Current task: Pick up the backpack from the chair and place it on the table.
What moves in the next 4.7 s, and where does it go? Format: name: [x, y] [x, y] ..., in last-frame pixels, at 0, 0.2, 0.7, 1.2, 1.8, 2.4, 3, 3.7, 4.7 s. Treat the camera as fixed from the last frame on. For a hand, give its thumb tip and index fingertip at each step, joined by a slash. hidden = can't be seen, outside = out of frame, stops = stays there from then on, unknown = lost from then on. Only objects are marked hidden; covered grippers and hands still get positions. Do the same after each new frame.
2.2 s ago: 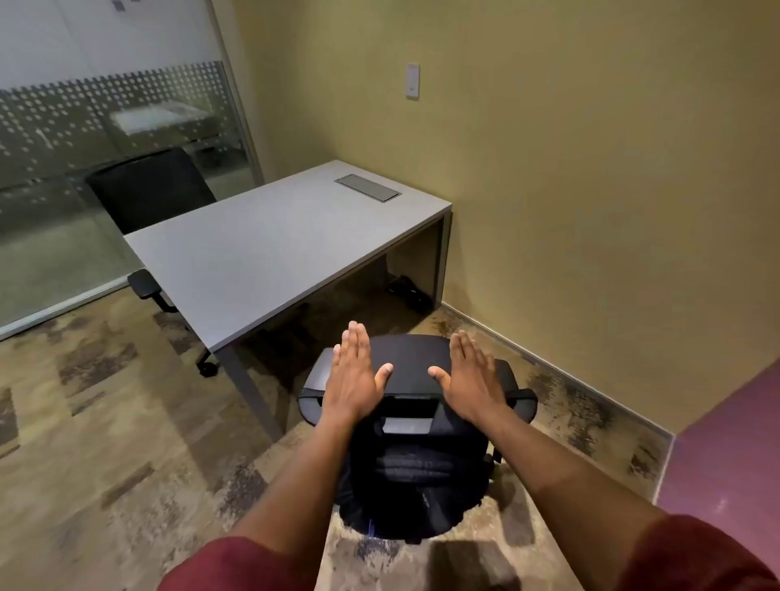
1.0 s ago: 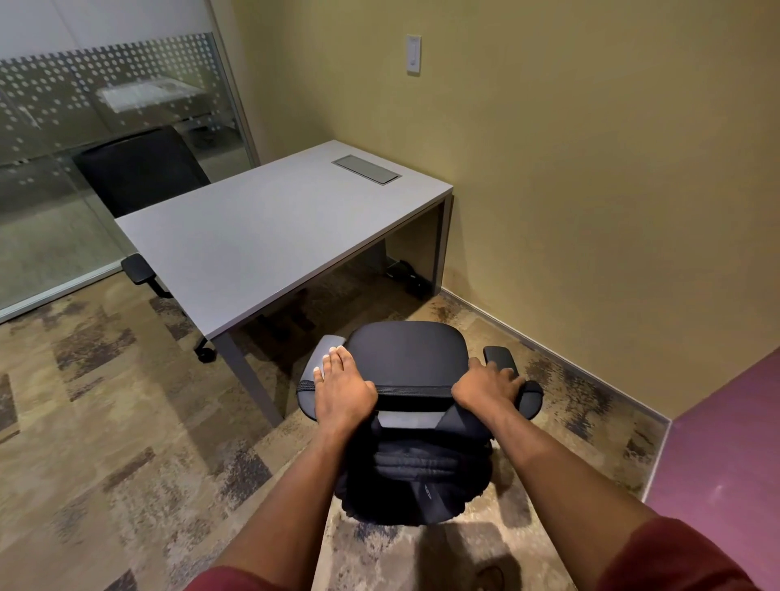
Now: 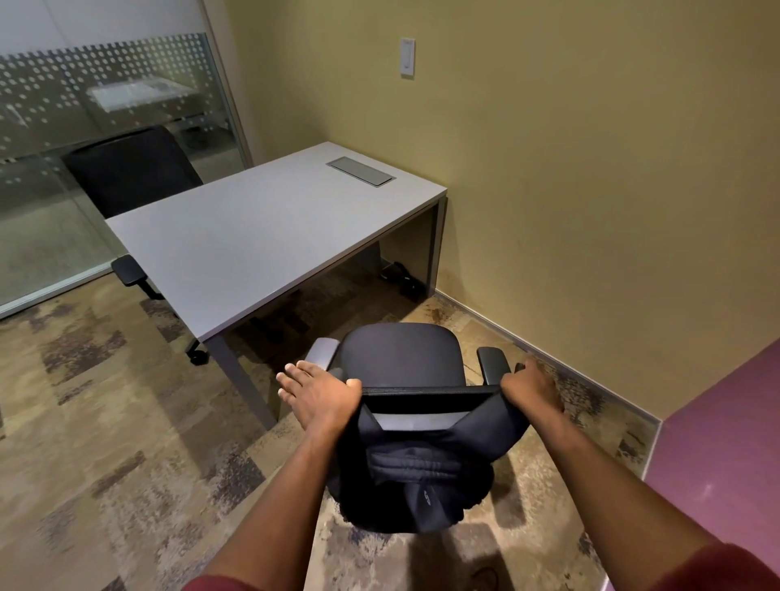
black backpack: [412, 473] [409, 469] [405, 468] [408, 472] [412, 483] [430, 518] [588, 501] [665, 434] [673, 275]
left hand: [349, 381]/[298, 364] [340, 381]/[293, 374] [307, 390]/[292, 397] [310, 397]/[282, 412] [327, 417]/[326, 426] [338, 452]/[346, 455] [557, 468]/[551, 398] [675, 346]/[692, 338] [660, 209]/[651, 202]
right hand: [509, 381]/[519, 371] [508, 380]/[524, 373] [501, 375]/[528, 390] [505, 377]/[516, 399] [493, 420]/[495, 422] [521, 420]/[520, 427] [643, 343]/[640, 352] [704, 383]/[704, 328] [710, 212]/[718, 201]

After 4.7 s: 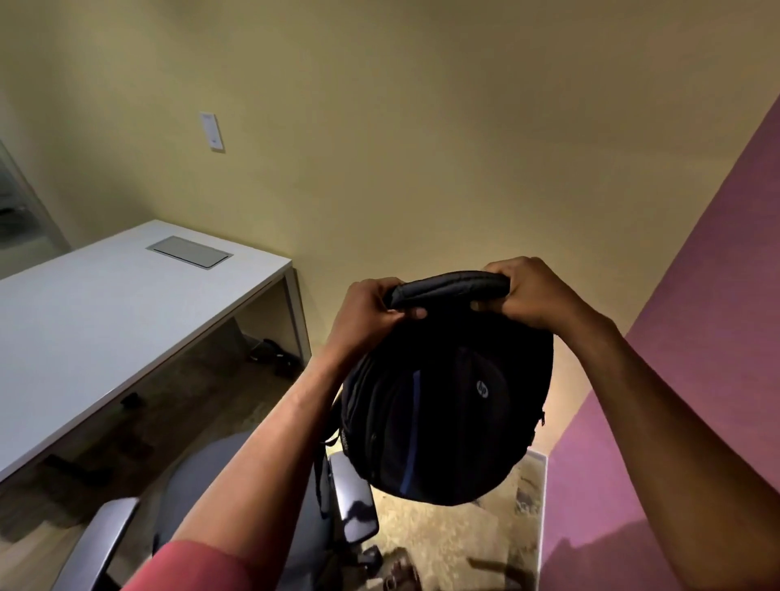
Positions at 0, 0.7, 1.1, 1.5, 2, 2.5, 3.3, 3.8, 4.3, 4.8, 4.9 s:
black backpack: [448, 392] [395, 285] [387, 255] [397, 234] [376, 222] [311, 201] [263, 185] [240, 166] [229, 167] stops
left hand: [421, 312]/[413, 303] [376, 249]/[372, 243] [364, 229]/[360, 223] [368, 210]/[365, 205] [340, 199]/[338, 194] [283, 183]/[284, 181] [229, 167]/[231, 162] [227, 161]/[219, 150] [237, 156]/[217, 147] [252, 184]/[227, 174] [248, 186]/[224, 173]
right hand: [472, 308]/[475, 295] [411, 245]/[410, 237] [401, 220]/[392, 214] [405, 201]/[392, 196] [374, 188]/[360, 184] [318, 173]/[304, 171] [251, 149]/[256, 152] [213, 140]/[220, 143] [214, 140]/[211, 139] [231, 142]/[225, 140] [231, 140]/[225, 138]

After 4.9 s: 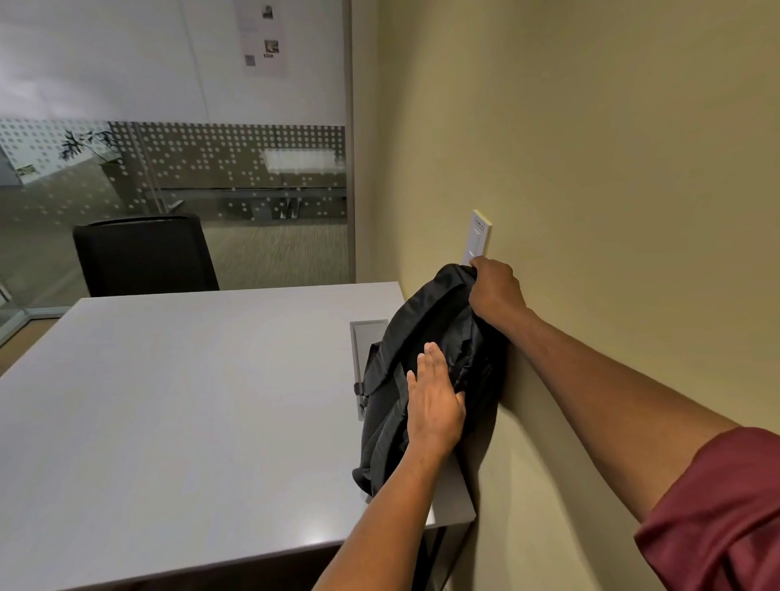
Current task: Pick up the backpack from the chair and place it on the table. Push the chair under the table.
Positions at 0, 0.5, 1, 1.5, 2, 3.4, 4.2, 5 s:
left hand: [456, 389]/[430, 342] [412, 444]/[392, 394] [332, 399]/[334, 377] [384, 436]/[379, 396] [327, 464]/[325, 419] outside unknown
right hand: [484, 287]/[477, 275] [446, 302]/[462, 279] [455, 307]/[467, 275] [456, 316]/[468, 282] [431, 363]/[440, 322] outside unknown

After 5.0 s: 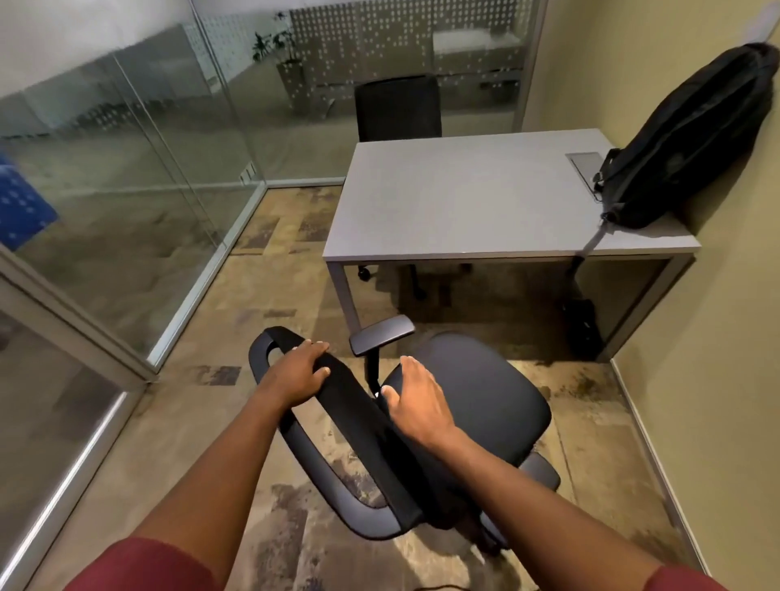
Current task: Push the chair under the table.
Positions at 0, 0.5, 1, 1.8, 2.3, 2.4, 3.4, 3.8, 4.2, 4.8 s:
black office chair with grey seat: [427, 433] [405, 426] [403, 428] [464, 381] [513, 349] [526, 339] [550, 273] [534, 251] [524, 240] [506, 234]
left hand: [327, 367]/[325, 343] [314, 373]/[320, 365] [312, 366]/[320, 362] [372, 346]/[378, 343] [443, 328]/[442, 330] [455, 321]/[452, 323] [494, 253]/[486, 262] [485, 231]/[482, 244] [476, 221]/[476, 232] [464, 209]/[464, 218]
right hand: [387, 387]/[401, 368] [293, 443]/[338, 395] [298, 459]/[334, 391] [429, 421]/[445, 372] [540, 367]/[547, 339] [555, 345]/[557, 332] [581, 264]/[578, 264] [571, 236]/[564, 234] [558, 226]/[554, 224] [544, 213]/[540, 213]

